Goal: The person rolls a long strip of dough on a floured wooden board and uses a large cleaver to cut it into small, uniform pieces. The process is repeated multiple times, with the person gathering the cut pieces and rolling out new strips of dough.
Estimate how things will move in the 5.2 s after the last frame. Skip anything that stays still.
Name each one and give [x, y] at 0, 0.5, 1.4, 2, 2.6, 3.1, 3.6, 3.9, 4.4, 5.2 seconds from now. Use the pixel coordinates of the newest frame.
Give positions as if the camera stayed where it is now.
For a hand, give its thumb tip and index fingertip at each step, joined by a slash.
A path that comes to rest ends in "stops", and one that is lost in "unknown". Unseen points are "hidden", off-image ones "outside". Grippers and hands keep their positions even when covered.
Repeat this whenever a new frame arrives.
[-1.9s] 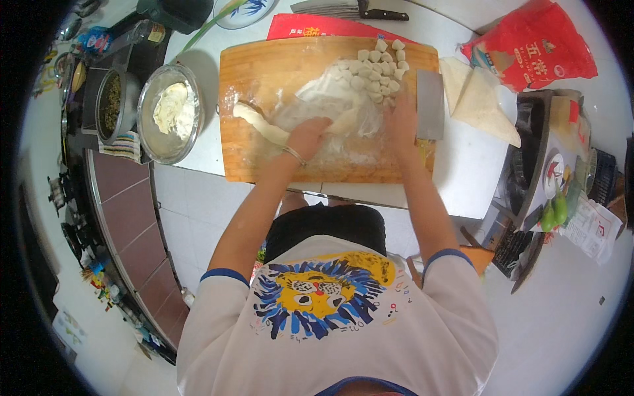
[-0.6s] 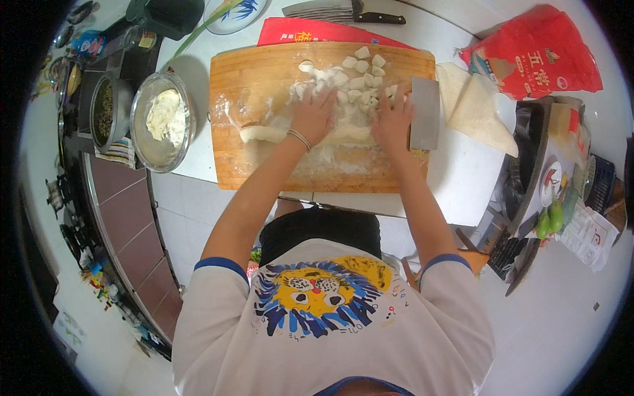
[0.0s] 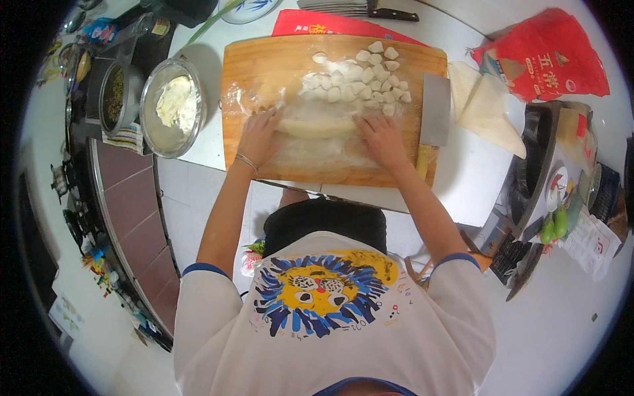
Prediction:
long strip of dough: [317, 127] [318, 136] [313, 143] [313, 135] [313, 144] [303, 135] [298, 148] [303, 130] [298, 149] [296, 142]
left hand: [280, 135]/[280, 112] [293, 120]/[289, 91] [275, 136]/[264, 111] [262, 110]/[250, 86] [261, 116]/[272, 108] [271, 139]/[279, 124] [307, 158]/[311, 135] [301, 111]/[291, 87] [278, 144]/[283, 123] [253, 104]/[242, 83]
right hand: [362, 138]/[357, 120] [335, 126]/[337, 107] [344, 140]/[354, 115] [369, 120]/[391, 99] [388, 165]/[383, 141] [376, 153]/[370, 135] [329, 160]/[338, 138] [349, 130]/[365, 109] [356, 155]/[368, 134] [363, 147]/[372, 124]

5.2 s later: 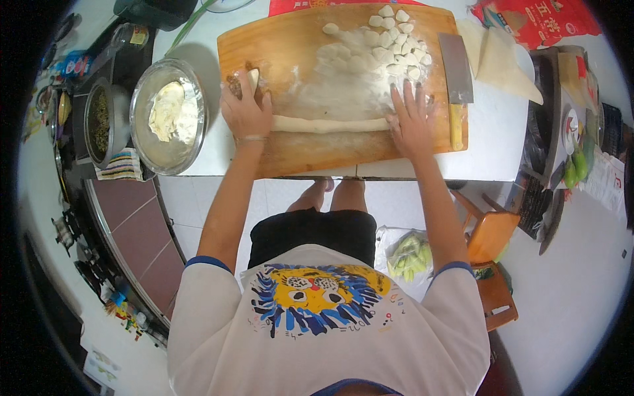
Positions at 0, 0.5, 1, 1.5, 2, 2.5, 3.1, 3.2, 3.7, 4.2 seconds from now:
long strip of dough: [319, 126] [319, 114] [315, 117] [320, 103] [311, 106] [309, 118] [308, 113] [310, 103] [309, 108] [307, 129]
left hand: [262, 94]/[245, 73] [308, 93]/[312, 75] [336, 107]/[334, 83] [317, 76]/[310, 52] [293, 86]/[293, 65] [273, 114]/[275, 90] [261, 104]/[265, 81] [265, 91]/[266, 67] [331, 124]/[334, 104] [358, 141]/[367, 117]
right hand: [392, 118]/[397, 91] [408, 126]/[401, 105] [350, 122]/[356, 97] [371, 89]/[386, 66] [381, 100]/[391, 76] [387, 130]/[397, 106] [395, 123]/[403, 100] [398, 107]/[406, 83] [410, 125]/[408, 104] [368, 142]/[376, 117]

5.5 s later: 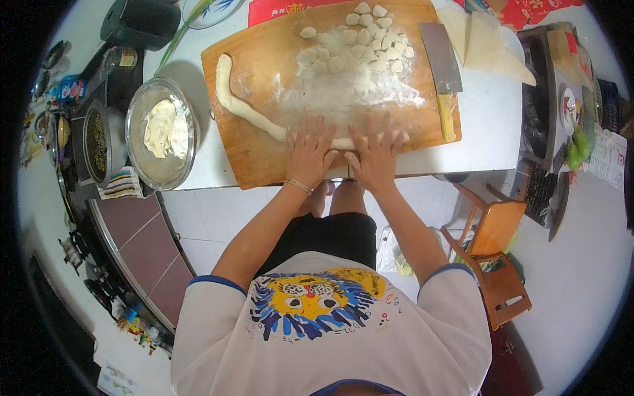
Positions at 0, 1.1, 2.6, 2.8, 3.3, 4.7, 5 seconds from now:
long strip of dough: [292, 138] [296, 137] [292, 131] [294, 96] [292, 115] [297, 119] [304, 102]
left hand: [333, 146]/[331, 118] [290, 139]/[283, 109] unknown
right hand: [348, 147]/[352, 119] [378, 135]/[387, 111] [348, 150]/[351, 124] [363, 87]/[373, 63] [376, 116]/[386, 93] [370, 139]/[383, 113] [375, 83]/[395, 59]

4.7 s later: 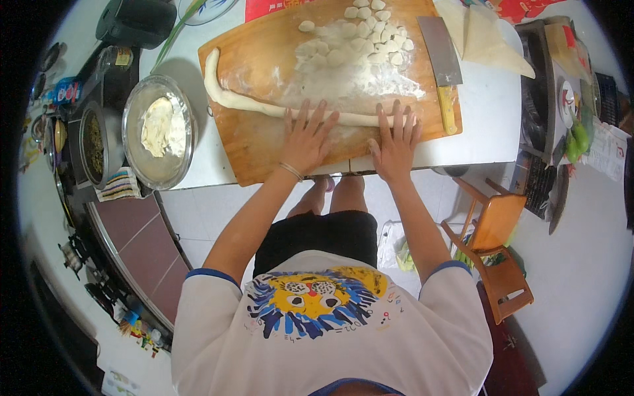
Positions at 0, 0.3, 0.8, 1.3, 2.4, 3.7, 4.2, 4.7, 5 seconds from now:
long strip of dough: [295, 114] [302, 96] [293, 125] [293, 128] [294, 101] [301, 102] [287, 101] [298, 103] [301, 103]
left hand: [331, 133]/[337, 108] [316, 72]/[311, 46] [305, 125]/[303, 98] [290, 124]/[287, 101] [344, 114]/[351, 91] [383, 108]/[390, 92] [380, 93]/[377, 75] [412, 106]/[400, 65] [419, 102]/[410, 61]
right hand: [370, 133]/[382, 105] [374, 76]/[393, 51] [327, 136]/[337, 104] [341, 136]/[344, 112] [444, 79]/[465, 70] [403, 91]/[421, 75] [409, 94]/[370, 70] [437, 102]/[402, 72] [444, 104]/[402, 68]

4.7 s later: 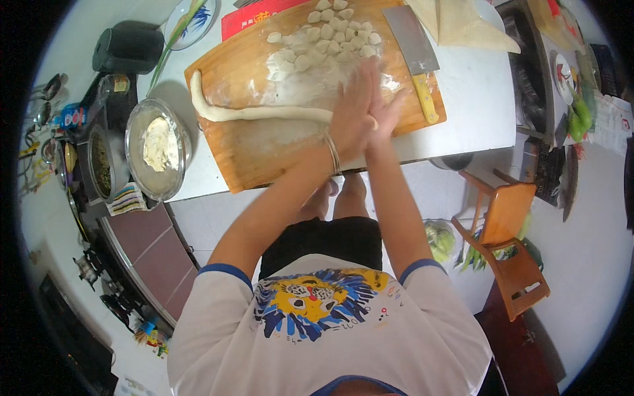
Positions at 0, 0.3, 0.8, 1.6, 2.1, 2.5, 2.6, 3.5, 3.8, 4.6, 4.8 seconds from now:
long strip of dough: [267, 113] [270, 112] [283, 115] [285, 112] [277, 107] [275, 137] [273, 117] [277, 113] [274, 112] [269, 113] [267, 113]
cleaver with yellow handle: [415, 51] [415, 51] [415, 51] [415, 51] [415, 51] [415, 51] [415, 51] [414, 53] [418, 51] [390, 116] [386, 109]
left hand: [375, 99]/[361, 61] [384, 95]/[372, 55] [396, 95]/[385, 60] [278, 84]/[254, 64] [270, 85]/[251, 66] [264, 145]/[259, 121] [254, 103]/[244, 81] [331, 118]/[335, 97] [365, 110]/[370, 96] [371, 104]/[370, 95] [371, 105]/[371, 95]
right hand: [405, 91]/[370, 67] [414, 92]/[367, 64] [428, 81]/[383, 56] [312, 96]/[319, 63] [324, 92]/[326, 64] [335, 140]/[336, 115] [334, 104]/[337, 77] [408, 98]/[420, 75] [413, 88]/[428, 70] [396, 162]/[399, 159] [394, 157]/[399, 157]

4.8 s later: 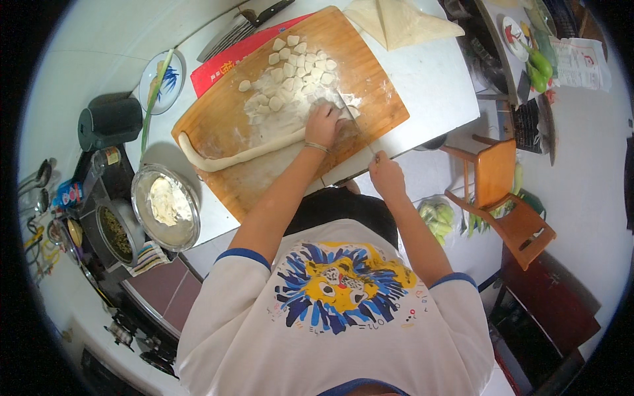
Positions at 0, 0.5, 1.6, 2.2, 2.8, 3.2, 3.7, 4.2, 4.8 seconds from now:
cleaver with yellow handle: [356, 122] [352, 117] [353, 127] [349, 120] [333, 128] [341, 120] [336, 133] [328, 127] [310, 118]
left hand: [342, 121]/[339, 112] [330, 117]/[327, 111] [332, 135]/[337, 127] [324, 135]/[324, 127] [321, 130]/[318, 121] [318, 148]/[323, 137] [324, 145]/[328, 136] [315, 139]/[311, 135] [311, 152]/[310, 144]
right hand: [372, 160]/[377, 158] [370, 157]/[373, 150] [370, 166]/[372, 162] [365, 157]/[368, 154] [355, 165]/[361, 161] [358, 159]/[362, 155] [360, 170]/[365, 168] [352, 166]/[356, 159] [337, 152]/[342, 146]

